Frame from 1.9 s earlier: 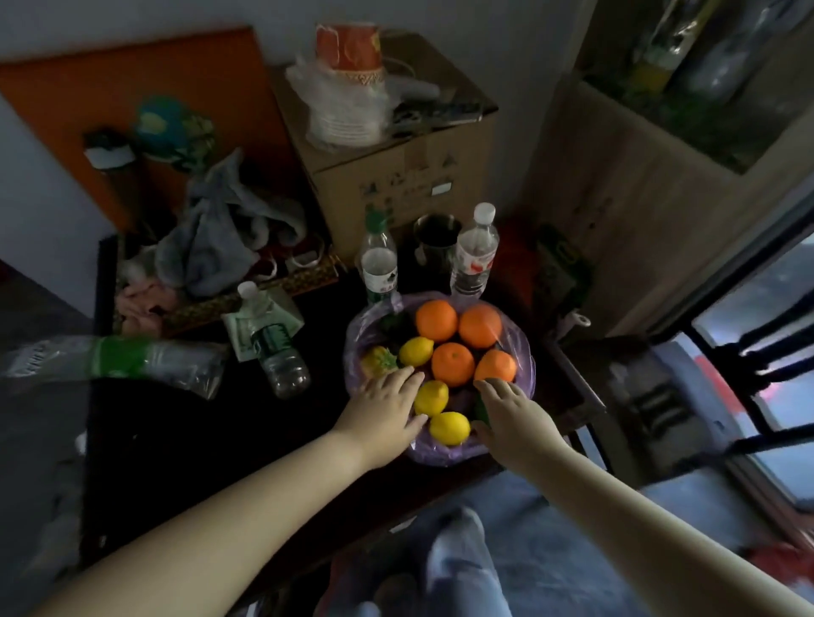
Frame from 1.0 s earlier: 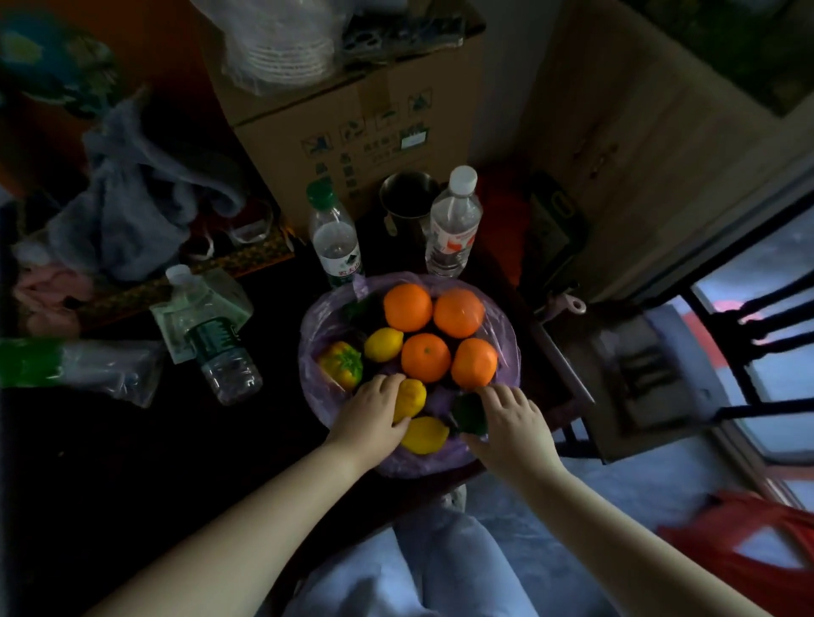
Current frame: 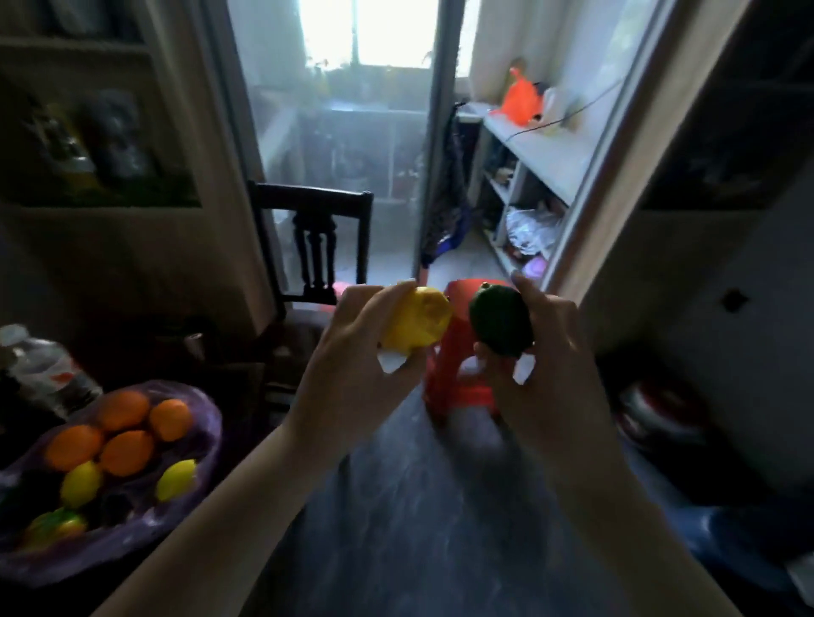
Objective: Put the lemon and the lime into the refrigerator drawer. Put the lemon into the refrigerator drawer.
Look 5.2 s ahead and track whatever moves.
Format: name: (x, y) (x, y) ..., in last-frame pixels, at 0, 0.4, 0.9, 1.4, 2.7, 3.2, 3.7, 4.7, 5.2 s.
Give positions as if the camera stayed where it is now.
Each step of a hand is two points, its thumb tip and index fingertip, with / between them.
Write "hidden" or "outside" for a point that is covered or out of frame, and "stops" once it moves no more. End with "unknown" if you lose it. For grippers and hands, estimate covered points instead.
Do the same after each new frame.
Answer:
yellow lemon: (415, 318) outside hidden hidden outside outside outside hidden hidden
dark green lime: (500, 319) outside hidden hidden hidden hidden hidden hidden hidden
left hand: (426, 350)/(413, 283) outside unknown
right hand: (480, 346)/(515, 273) outside unknown

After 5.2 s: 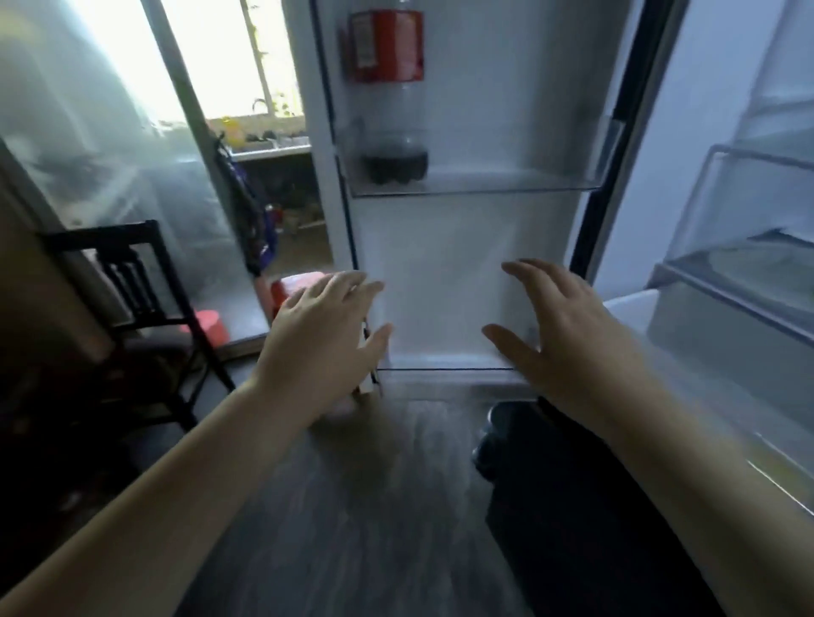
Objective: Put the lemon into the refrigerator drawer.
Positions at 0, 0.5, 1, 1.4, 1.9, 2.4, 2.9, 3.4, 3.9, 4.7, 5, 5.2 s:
yellow lemon: hidden outside outside outside outside outside outside outside outside (161, 285) (254, 303) (302, 310)
yellow lemon: hidden outside outside outside outside outside outside outside outside (180, 276) (272, 308) (316, 312)
left hand: (389, 324)/(376, 286) (123, 363)/(109, 325) outside outside outside outside outside outside outside (144, 301)/(158, 256) (233, 326)/(248, 274) (277, 327)/(299, 279)
right hand: (480, 322)/(501, 254) (162, 361)/(175, 290) outside outside outside outside outside outside outside (133, 278)/(165, 250) (226, 302)/(263, 285) (277, 304)/(309, 286)

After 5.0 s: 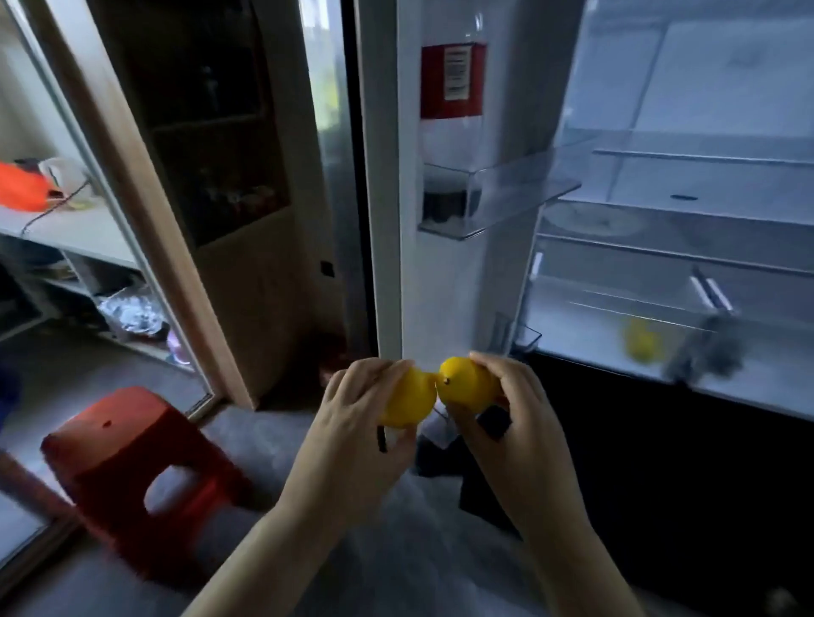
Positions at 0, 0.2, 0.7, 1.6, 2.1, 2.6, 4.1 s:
yellow lemon: (408, 397) (452, 375) (576, 357) (710, 296) (643, 275) (583, 311) (648, 285)
yellow lemon: (467, 383) (505, 362) (630, 353) (760, 289) (681, 267) (622, 316) hidden
left hand: (415, 437)/(411, 362) (455, 406)/(453, 341) (576, 375)/(586, 323) (728, 302)/(730, 270) (659, 272)/(659, 254) (591, 305)/(587, 299) (642, 232)/(622, 222)
right hand: (445, 401)/(466, 359) (485, 373)/(507, 337) (611, 366)/(637, 328) (752, 294)/(766, 270) (680, 269)/(677, 250) (627, 314)/(621, 303) (657, 249)/(642, 235)

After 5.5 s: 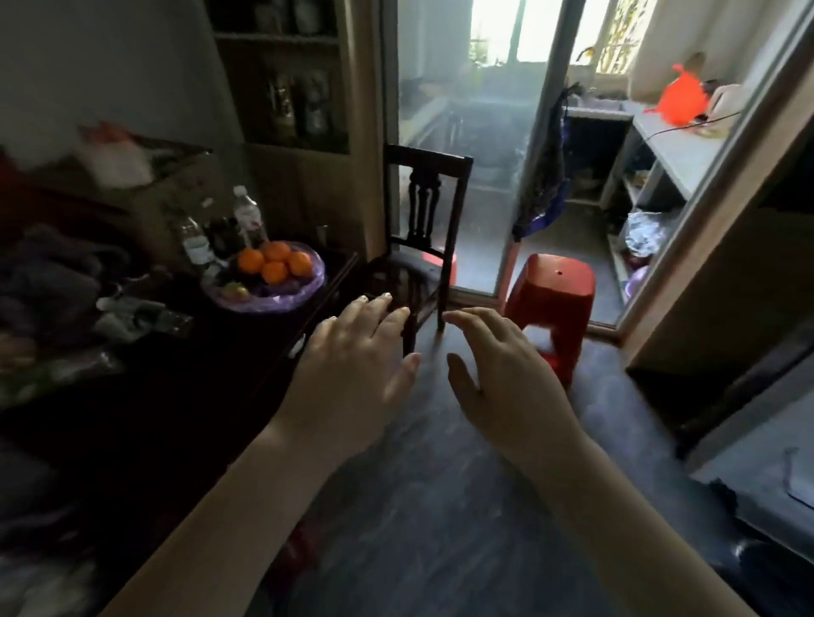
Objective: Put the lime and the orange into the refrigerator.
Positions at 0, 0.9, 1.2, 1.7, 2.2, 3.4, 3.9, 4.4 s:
dark green lime: hidden hidden (222, 282) (222, 282) hidden (228, 250) (339, 187) (501, 179)
orange with a crease: (275, 272) (275, 272) (275, 272) (275, 272) (266, 273) (271, 242) (383, 197) (573, 221)
left hand: (417, 352)/(402, 310) (300, 250)/(282, 245) (272, 247)/(254, 249) (231, 260)/(222, 254) (231, 277)/(222, 268) (232, 254)/(222, 239) (340, 194)/(340, 169) (492, 195)/(519, 164)
right hand: (448, 352)/(447, 311) (332, 247)/(326, 235) (303, 248)/(295, 235) (266, 260)/(255, 248) (265, 277)/(256, 265) (267, 246)/(263, 222) (370, 201)/(381, 169) (537, 216)/(593, 178)

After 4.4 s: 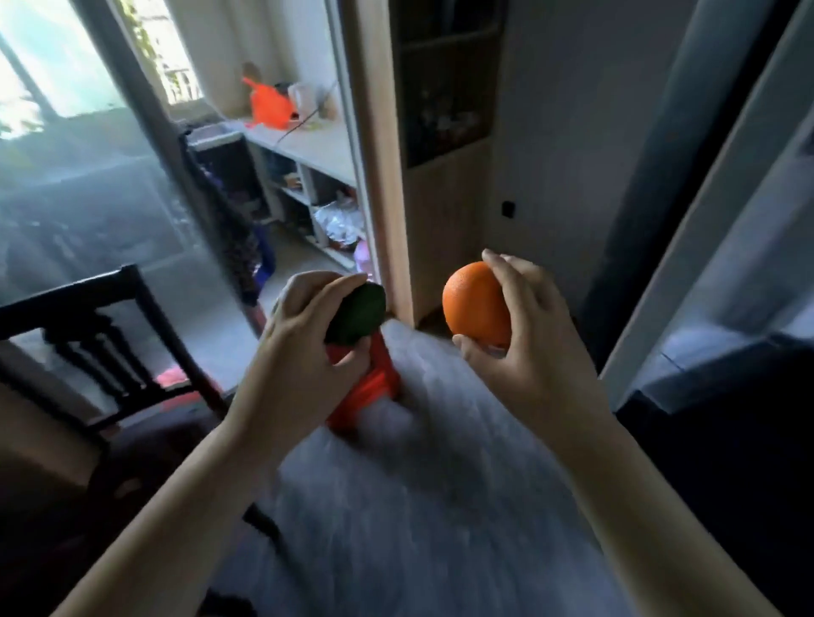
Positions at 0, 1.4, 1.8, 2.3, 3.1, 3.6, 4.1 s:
dark green lime: (356, 313) outside outside outside outside outside outside
orange with a crease: (480, 304) hidden outside outside outside outside outside
left hand: (364, 342)/(366, 278) outside outside outside outside outside outside

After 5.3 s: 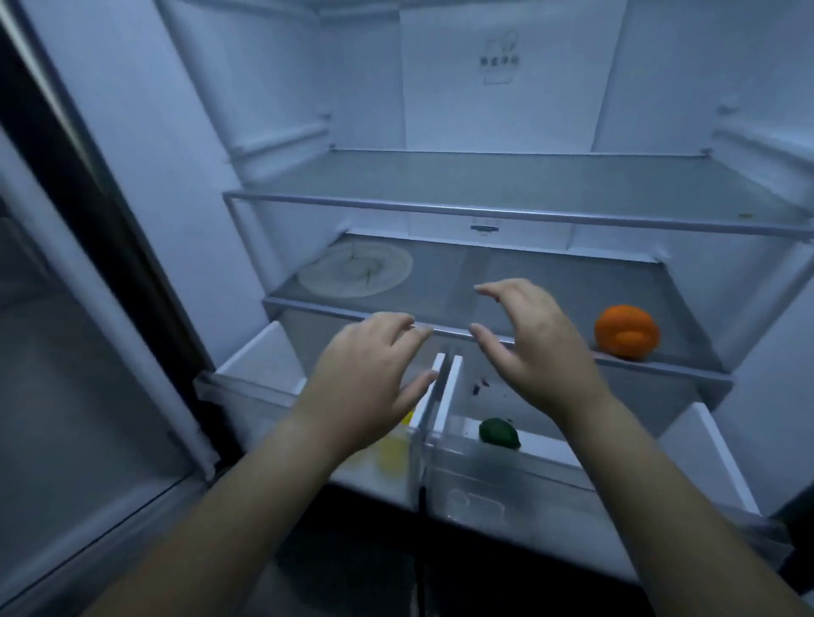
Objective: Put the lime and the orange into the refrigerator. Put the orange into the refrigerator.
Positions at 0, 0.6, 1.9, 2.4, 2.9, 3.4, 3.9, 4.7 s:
left hand: (433, 372)/(422, 336) outside unknown
right hand: (474, 325)/(478, 291) outside unknown

